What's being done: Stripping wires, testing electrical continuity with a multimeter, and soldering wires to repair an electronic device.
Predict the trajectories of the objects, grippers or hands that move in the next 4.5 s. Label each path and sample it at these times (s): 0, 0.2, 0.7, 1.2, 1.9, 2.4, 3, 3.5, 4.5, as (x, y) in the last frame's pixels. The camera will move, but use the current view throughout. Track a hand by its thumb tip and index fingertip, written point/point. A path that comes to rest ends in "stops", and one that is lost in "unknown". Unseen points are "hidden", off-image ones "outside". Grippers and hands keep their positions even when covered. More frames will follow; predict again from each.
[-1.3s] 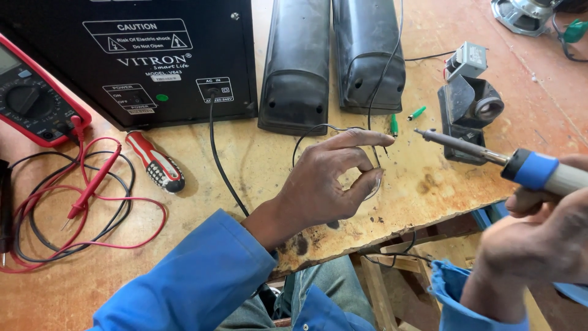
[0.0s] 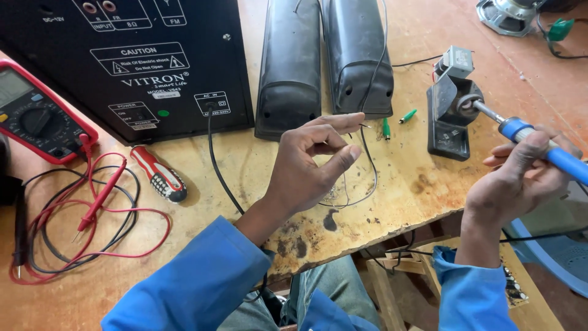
blue-handled soldering iron: (520, 131) (519, 132) (484, 123) (472, 129) (472, 129) (472, 129) hidden hidden hidden
thin black speaker wire: (364, 140) (366, 141) (364, 143) (355, 145) (336, 122) (326, 121) (289, 147) (249, 152) hidden
coil of silver solder wire: (334, 193) (336, 193) (339, 196) (323, 189) (313, 192) (273, 180) (191, 157) hidden hidden
left hand: (360, 148)/(348, 163) (363, 151)/(351, 165) (365, 154)/(358, 164) (347, 138)/(341, 154) (325, 125)/(322, 139) (261, 76)/(275, 92) (271, 117)/(290, 130) (207, 117)/(230, 118) (119, 134)/(125, 130)
right hand: (539, 134)/(529, 140) (537, 137)/(526, 142) (486, 123)/(456, 129) (325, 168)/(331, 142) (331, 135)/(325, 126) (347, 111)/(335, 110) (297, 144)/(293, 155) (281, 142)/(285, 128) outside

